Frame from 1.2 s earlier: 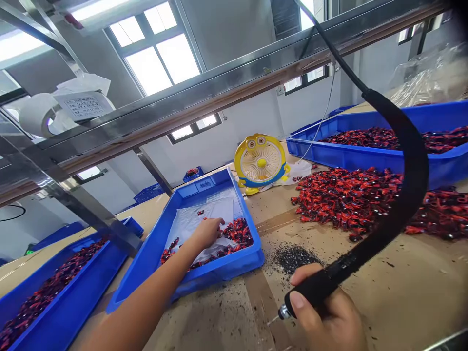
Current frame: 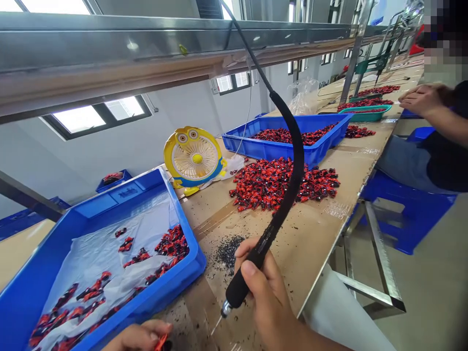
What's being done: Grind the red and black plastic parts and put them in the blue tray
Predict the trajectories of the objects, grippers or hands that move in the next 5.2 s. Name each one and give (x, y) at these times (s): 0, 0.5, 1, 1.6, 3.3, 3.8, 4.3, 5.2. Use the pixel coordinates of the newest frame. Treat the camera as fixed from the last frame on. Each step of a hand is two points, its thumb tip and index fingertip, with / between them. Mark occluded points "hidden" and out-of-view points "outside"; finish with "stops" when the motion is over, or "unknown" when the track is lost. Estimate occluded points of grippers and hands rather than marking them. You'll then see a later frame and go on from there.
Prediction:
black rotary grinder with flexible shaft: (247, 273) (238, 279) (241, 265) (241, 298) (239, 334) hidden hidden (237, 336)
right hand: (247, 258)/(235, 260) (230, 281)/(231, 267) (215, 290)/(227, 264) (217, 322)/(229, 291) outside/(213, 322) unknown

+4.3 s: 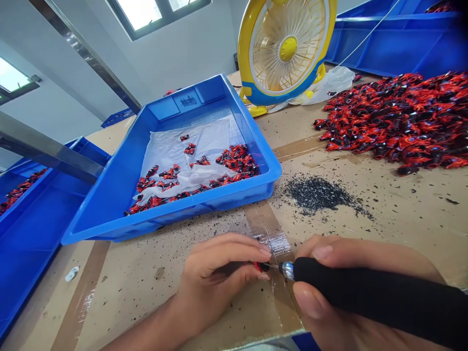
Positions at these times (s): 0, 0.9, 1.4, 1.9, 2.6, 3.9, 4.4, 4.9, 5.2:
black rotary grinder with flexible shaft: hidden (362, 291) (356, 291) (401, 298) (402, 272) hidden (367, 298) (385, 292) (394, 299)
small red and black plastic part: (262, 266) (263, 265) (266, 268) (254, 258) (235, 243) (262, 267) (267, 272) (267, 270) (264, 267)
left hand: (275, 272)/(279, 263) (274, 271)/(282, 263) (279, 274)/(281, 266) (268, 269)/(259, 257) (241, 243)/(258, 236) (270, 275)/(283, 256) (279, 282)/(289, 265) (280, 279)/(285, 265) (274, 274)/(279, 262)

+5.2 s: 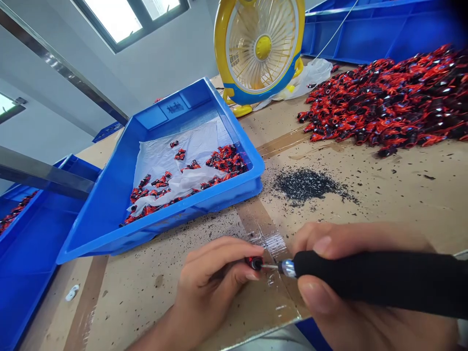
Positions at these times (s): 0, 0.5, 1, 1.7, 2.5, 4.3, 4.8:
black rotary grinder with flexible shaft: (363, 276) (375, 260) (353, 261) (370, 259) (376, 241) hidden hidden
left hand: (264, 268)/(269, 256) (258, 258)/(264, 250) (264, 266)/(268, 253) (263, 264)/(267, 252) (254, 252)/(262, 246) (213, 160)/(211, 152) (209, 138)/(207, 136)
right hand: (290, 272)/(328, 240) (311, 258)/(332, 241) (287, 255)/(312, 235) (290, 250)/(325, 235) (307, 247)/(332, 227) unknown

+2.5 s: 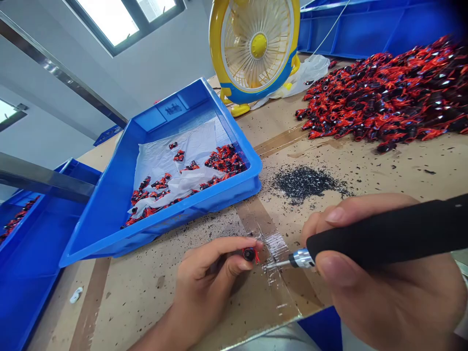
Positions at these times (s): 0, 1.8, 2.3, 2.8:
black rotary grinder with flexible shaft: (373, 238) hidden hidden (366, 222)
small red and black plastic part: hidden hidden (189, 144) (214, 210)
left hand: (254, 252)/(261, 246) (212, 160)/(210, 152) (207, 138)/(205, 136) (209, 207)/(211, 196)

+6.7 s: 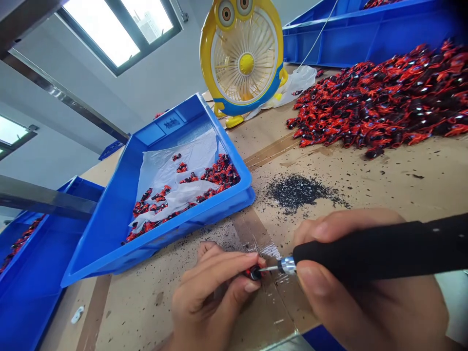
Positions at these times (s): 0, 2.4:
black rotary grinder with flexible shaft: (355, 254) (337, 263)
right hand: (292, 258)/(321, 241) (288, 262)/(307, 248)

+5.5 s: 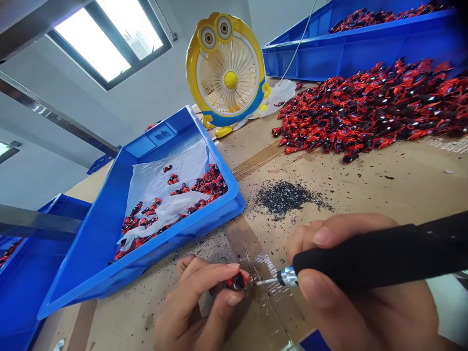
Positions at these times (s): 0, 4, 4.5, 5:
black rotary grinder with flexible shaft: (355, 260) hidden hidden (287, 189)
small red and black plastic part: hidden hidden (147, 234) (173, 241)
left hand: (239, 286)/(239, 271) (147, 224)/(158, 226) (140, 201)/(156, 228) (173, 246)/(188, 221)

